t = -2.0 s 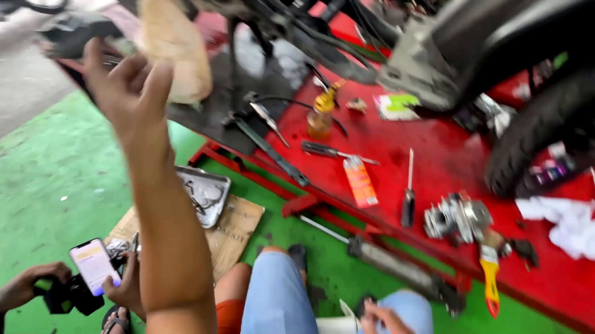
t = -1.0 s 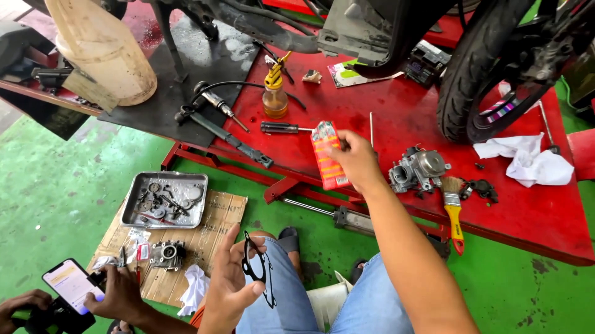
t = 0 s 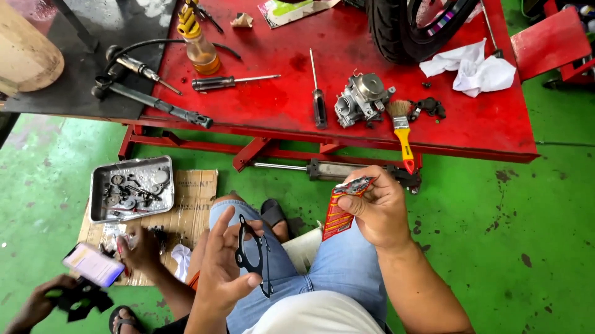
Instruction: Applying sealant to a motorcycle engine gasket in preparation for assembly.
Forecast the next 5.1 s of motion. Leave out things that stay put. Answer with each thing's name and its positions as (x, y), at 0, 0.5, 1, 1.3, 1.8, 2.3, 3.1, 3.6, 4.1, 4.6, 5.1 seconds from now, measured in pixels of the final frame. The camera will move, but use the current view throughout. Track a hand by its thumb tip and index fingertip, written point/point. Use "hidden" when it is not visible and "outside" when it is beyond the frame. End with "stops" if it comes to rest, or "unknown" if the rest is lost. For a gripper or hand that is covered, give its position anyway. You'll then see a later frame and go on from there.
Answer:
black engine gasket: (252, 252) (257, 254) (253, 257) (249, 258) (247, 257) (242, 257) (237, 258) (235, 258) (225, 257) (214, 256) (209, 257)
sealant tube in red card packaging: (343, 206) (337, 213) (331, 225) (326, 228) (324, 226) (321, 212) (302, 221) (297, 218) (277, 124) (284, 108) (276, 124)
left hand: (257, 277)/(233, 209) (261, 278)/(238, 209) (257, 282)/(233, 213) (253, 283)/(229, 213) (252, 280)/(228, 214) (247, 280)/(222, 215) (242, 283)/(215, 219) (239, 282)/(215, 219) (230, 279)/(205, 216) (218, 278)/(193, 217) (178, 285)/(200, 210)
right hand: (342, 200)/(352, 184) (344, 204)/(343, 193) (337, 210)/(333, 204) (336, 216)/(330, 214) (335, 214)/(330, 211) (329, 202)/(330, 185) (325, 208)/(320, 191) (320, 204)/(323, 191) (292, 102)/(307, 91) (294, 114)/(290, 89) (288, 155)/(278, 125)

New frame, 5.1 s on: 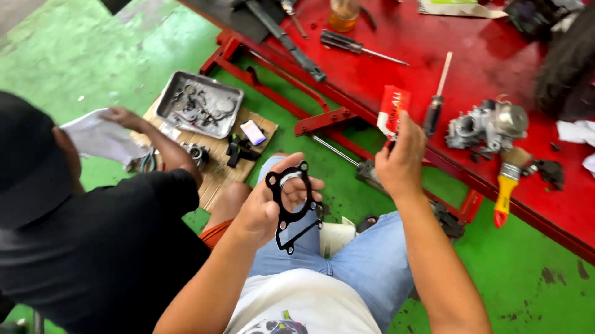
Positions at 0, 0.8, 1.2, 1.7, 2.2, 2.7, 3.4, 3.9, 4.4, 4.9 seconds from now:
black engine gasket: (295, 202) (319, 205) (324, 208) (321, 206) (317, 202) (319, 201) (310, 196) (313, 196) stops
left hand: (268, 213)/(299, 156) (322, 240)/(311, 161) (331, 239)/(308, 163) (332, 234)/(305, 163) (330, 229)/(302, 160) (328, 231)/(301, 159) (324, 221)/(298, 159) (326, 219)/(296, 158) (327, 225)/(297, 157) (329, 227)/(298, 159)
right hand: (388, 146)/(403, 113) (346, 247)/(335, 191) (338, 252)/(327, 190) (332, 254)/(323, 194) (322, 261)/(318, 204) (337, 250)/(328, 196) (322, 250)/(314, 196) (321, 254)/(312, 200) (324, 251)/(316, 191) (320, 257)/(316, 194)

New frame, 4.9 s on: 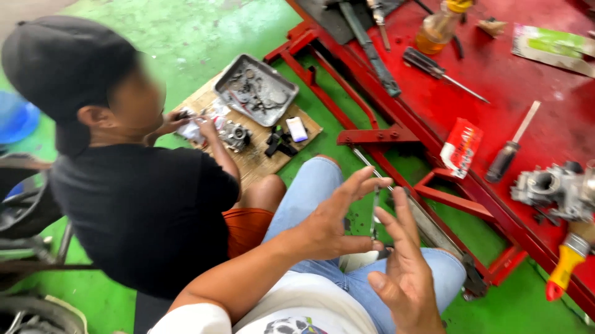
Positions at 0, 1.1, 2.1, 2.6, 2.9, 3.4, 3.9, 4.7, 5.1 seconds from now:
black engine gasket: (376, 213) (370, 208) (369, 202) stops
left hand: (380, 247)/(370, 171) (376, 242)/(366, 166) (373, 236)/(363, 164) stops
right hand: (373, 275)/(377, 211) (367, 284)/(372, 218) (363, 285)/(371, 223) stops

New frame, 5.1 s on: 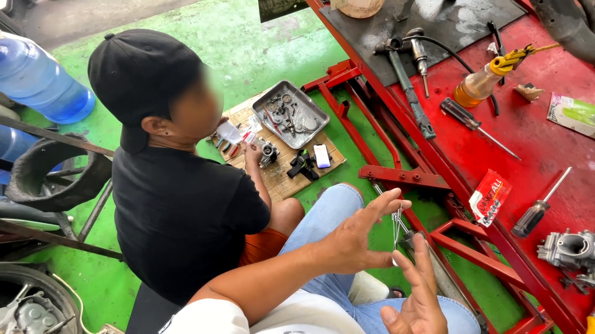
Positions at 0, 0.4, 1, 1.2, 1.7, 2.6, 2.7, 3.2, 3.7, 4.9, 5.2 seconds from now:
black engine gasket: (397, 229) (398, 230) (398, 230) (401, 231) (409, 242) (403, 231) (403, 230) (401, 227) (396, 222) (397, 226) (401, 229)
left hand: (396, 261)/(398, 192) (397, 261)/(398, 193) (398, 262)/(398, 192) (398, 263)/(398, 190) (400, 273)/(409, 197) (402, 265)/(401, 191) (403, 264)/(402, 190) (399, 261)/(399, 188) (396, 243)/(387, 181) (394, 247)/(389, 188) (401, 261)/(393, 189)
right hand: (386, 307)/(399, 252) (387, 307)/(398, 253) (387, 308)/(398, 253) (409, 313)/(414, 257) (401, 299)/(405, 240) (393, 297)/(405, 239) (396, 298)/(405, 240) (393, 300)/(402, 243) (401, 295)/(396, 243) (399, 302)/(398, 244) (429, 311)/(415, 247)

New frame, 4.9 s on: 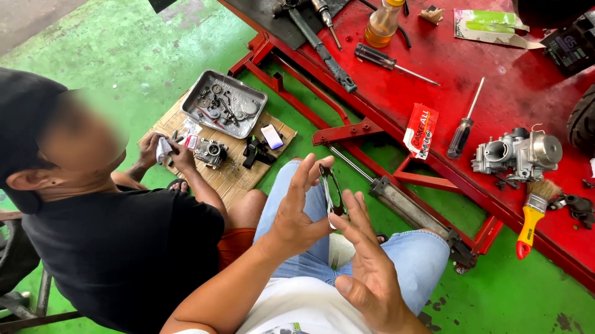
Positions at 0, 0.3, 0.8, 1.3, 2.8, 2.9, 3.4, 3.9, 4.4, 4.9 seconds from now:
black engine gasket: (332, 194) (336, 196) (333, 195) (334, 198) (342, 213) (341, 211) (335, 201) (331, 201) (323, 203) (326, 215)
left hand: (337, 215)/(311, 160) (345, 227)/(315, 159) (342, 220)/(316, 159) (344, 224)/(318, 160) (341, 244)/(328, 162) (343, 241)/(327, 161) (341, 231)/(327, 156) (331, 233)/(324, 155) (324, 223)/(321, 159) (315, 222)/(327, 161)
right hand: (338, 277)/(331, 216) (366, 277)/(347, 213) (349, 279)/(333, 214) (335, 277)/(335, 219) (367, 266)/(345, 195) (366, 267)/(344, 195) (348, 269)/(333, 198) (343, 263)/(329, 198) (327, 270)/(316, 207) (332, 278)/(321, 211)

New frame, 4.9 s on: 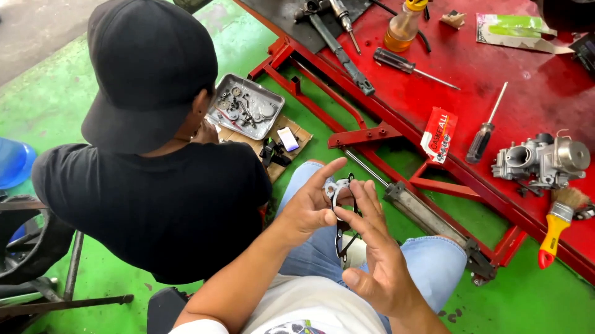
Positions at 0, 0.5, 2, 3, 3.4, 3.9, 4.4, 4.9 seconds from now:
black engine gasket: (341, 213) (339, 208) (349, 217) (351, 220) (345, 219) (345, 209) (339, 198) (341, 198)
left hand: (330, 219)/(343, 161) (323, 203)/(347, 165) (341, 215)/(361, 168) (339, 217)/(360, 169) (340, 215)/(354, 172) (335, 202)/(353, 167) (334, 197)/(342, 157) (326, 197)/(339, 152)
right hand: (347, 272)/(337, 208) (344, 275)/(335, 217) (351, 266)/(354, 195) (365, 259)/(355, 194) (354, 261)/(345, 197) (345, 267)/(341, 199) (345, 270)/(339, 202) (374, 268)/(358, 208)

